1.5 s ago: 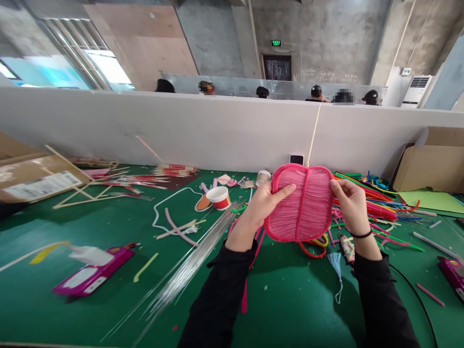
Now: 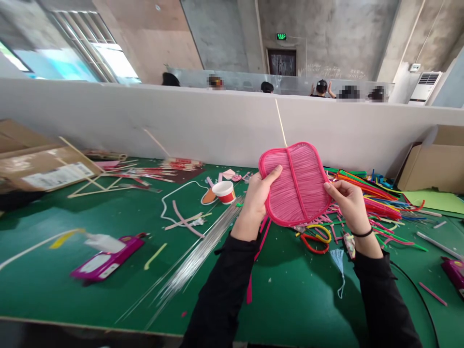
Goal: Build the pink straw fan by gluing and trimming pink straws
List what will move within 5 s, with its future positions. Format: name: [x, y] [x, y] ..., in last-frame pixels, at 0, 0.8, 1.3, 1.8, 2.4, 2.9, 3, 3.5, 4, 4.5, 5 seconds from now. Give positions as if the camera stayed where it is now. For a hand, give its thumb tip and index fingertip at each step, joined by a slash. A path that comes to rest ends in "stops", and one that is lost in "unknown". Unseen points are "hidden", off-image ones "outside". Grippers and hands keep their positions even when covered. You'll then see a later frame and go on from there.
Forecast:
pink straw fan with wooden handle: [294, 185] [286, 174] [289, 173] [289, 173] [293, 199] [300, 228] [300, 232] [302, 238] [301, 240] [302, 244] [313, 240]
pink hot glue gun: [350, 246] [350, 246] [350, 246] [350, 246] [350, 246] [350, 246] [350, 246] [363, 244] [357, 241] [367, 212] [343, 201]
left hand: [283, 165]/[284, 166] [270, 163]/[272, 162] [273, 163]/[277, 162] [275, 164]/[283, 165] [281, 186]/[285, 185] [293, 216]/[297, 216] [293, 220]/[298, 220] [295, 225]/[299, 225] [294, 228]/[295, 226] [295, 233]/[296, 230] [307, 233]/[301, 227]
right hand: [325, 184]/[327, 193] [318, 192]/[315, 190] [313, 191]/[315, 196] [309, 199]/[312, 193] [328, 220]/[323, 219] [349, 255]/[345, 247] [347, 256]/[342, 248] [382, 274]/[364, 252] [374, 269]/[355, 255] [364, 243]/[361, 241] [336, 228]/[336, 232]

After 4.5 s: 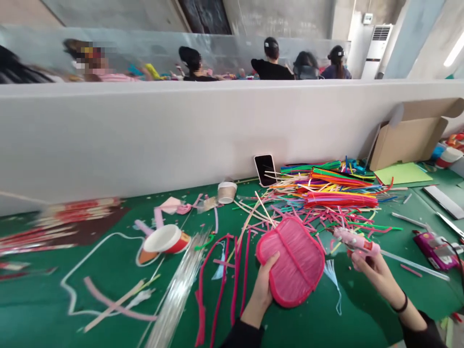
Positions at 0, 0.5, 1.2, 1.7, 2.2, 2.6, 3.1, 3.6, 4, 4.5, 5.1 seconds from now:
pink straw fan with wooden handle: [291, 261] [302, 262] [307, 260] [305, 261] [306, 259] [306, 260] [305, 260] [305, 260] [305, 260] [303, 259] [296, 265]
pink hot glue gun: [357, 242] [327, 240] [328, 240] [328, 239] [327, 238] [329, 235] [332, 233] [331, 233] [332, 232] [333, 232] [337, 229]
left hand: [281, 253]/[281, 247] [294, 259]/[286, 249] [300, 258]/[296, 248] [299, 258]/[295, 247] [300, 258]/[298, 248] [300, 260]/[297, 249] [299, 260]/[297, 250] [299, 259]/[298, 250] [299, 259]/[297, 248] [297, 259]/[295, 248] [282, 256]/[281, 250]
right hand: [354, 253]/[349, 245] [324, 245]/[324, 248] [326, 248]/[326, 246] [327, 249]/[326, 246] [325, 247]/[327, 250] [329, 243]/[331, 248] [331, 241]/[333, 246] [330, 239]/[334, 245] [332, 239]/[335, 244] [334, 241]/[337, 245] [337, 241]/[343, 250]

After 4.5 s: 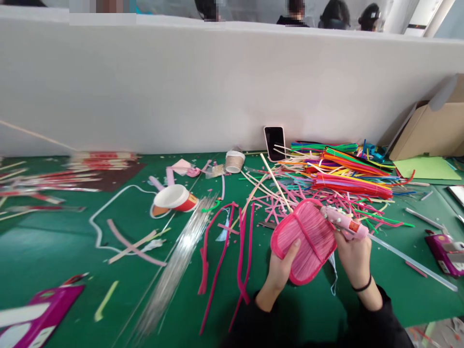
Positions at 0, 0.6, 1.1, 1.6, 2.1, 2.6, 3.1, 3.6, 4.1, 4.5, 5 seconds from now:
pink straw fan with wooden handle: [304, 241] [296, 245] [294, 247] [300, 250] stops
pink hot glue gun: [344, 221] [351, 216] [344, 221] [336, 222] [335, 222] [335, 223] [335, 225] [336, 227] [337, 232] [337, 236] [343, 237]
left hand: [298, 239]/[296, 228] [283, 233]/[282, 228] [283, 232]/[282, 218] [291, 236]/[288, 217] [291, 236]/[288, 217] [290, 236]/[288, 220] stops
right hand: [339, 229]/[341, 234] [342, 230]/[346, 240] [337, 238]/[331, 237] [329, 233]/[324, 219] [328, 233]/[322, 219] [328, 235]/[323, 220] [328, 237]/[323, 220] [330, 239]/[324, 224] [332, 244]/[326, 228] [333, 248]/[327, 232] [336, 245]/[331, 237]

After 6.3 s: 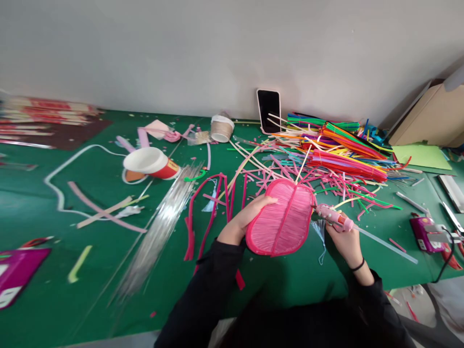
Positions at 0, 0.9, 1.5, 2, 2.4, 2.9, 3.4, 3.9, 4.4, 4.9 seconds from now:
pink straw fan with wooden handle: [282, 218] [282, 219] [282, 220] [282, 219] [283, 220] [283, 220] [283, 219] [283, 215] [269, 199] [270, 202]
pink hot glue gun: [335, 217] [333, 224] [332, 229] [331, 233] [332, 237] [331, 240] [330, 244] [338, 244] [326, 223] [315, 218]
left hand: [280, 200]/[281, 199] [280, 200]/[281, 200] [281, 201]/[280, 200] [281, 201]/[281, 200] [281, 202]/[280, 202] [281, 201]/[279, 202] [281, 201]/[281, 200] [276, 199]/[277, 197] [254, 199]/[252, 198] [259, 204]/[254, 200]
right hand: [328, 222]/[330, 223] [331, 230]/[337, 233] [329, 235]/[336, 239] [329, 239]/[336, 244] [330, 242]/[338, 248] [329, 246]/[338, 252] [331, 249]/[338, 256] [329, 249]/[332, 246] [319, 228]/[322, 231] [317, 217]/[317, 221]

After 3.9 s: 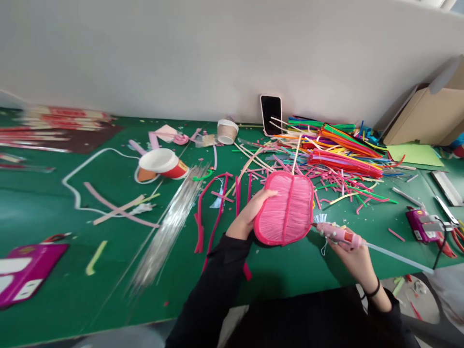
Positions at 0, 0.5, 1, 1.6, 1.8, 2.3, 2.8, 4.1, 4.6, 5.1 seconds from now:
pink straw fan with wooden handle: [286, 209] [273, 194] [274, 196] [273, 196] [271, 194] [269, 193] [268, 193] [263, 189] [266, 190] [267, 190]
pink hot glue gun: [339, 235] [326, 214] [316, 210] [316, 211] [316, 211] [315, 213] [315, 217] [337, 215] [335, 200] [330, 196]
left hand: [280, 193]/[280, 192] [259, 193]/[257, 193] [264, 198]/[259, 195] [263, 198]/[260, 196] [261, 197]/[257, 195] [257, 196]/[251, 192] [257, 196]/[248, 192] [254, 193]/[248, 190] [256, 193]/[250, 188] [257, 193]/[250, 189]
right hand: [330, 239]/[333, 238] [320, 218]/[323, 222] [317, 210]/[318, 214] [319, 210]/[319, 215] [319, 212]/[320, 216] [319, 215]/[320, 219] [319, 218]/[320, 224] [327, 218]/[331, 223] [331, 209]/[341, 203] [333, 206]/[338, 196]

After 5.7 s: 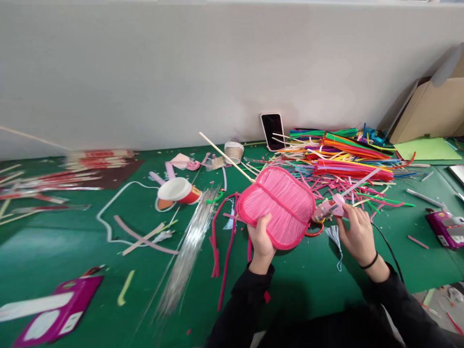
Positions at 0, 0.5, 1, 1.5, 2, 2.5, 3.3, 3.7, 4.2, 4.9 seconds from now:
pink hot glue gun: [331, 208] [333, 206] [334, 205] [337, 204] [338, 202] [336, 206] [339, 202] [338, 201] [339, 201] [375, 238]
left hand: [267, 212]/[263, 208] [269, 213]/[264, 206] [271, 213]/[266, 206] [273, 212]/[267, 209] [273, 212]/[269, 209] [273, 212]/[268, 208] [275, 212]/[269, 210] [276, 212]/[271, 209] [276, 213]/[272, 209] [265, 208]/[260, 207]
right hand: [339, 217]/[338, 205] [343, 215]/[340, 206] [346, 212]/[342, 205] [349, 210]/[345, 204] [351, 210]/[347, 203] [345, 214]/[343, 204] [350, 211]/[346, 201] [352, 208]/[345, 200] [353, 207]/[346, 201] [378, 238]/[373, 234]

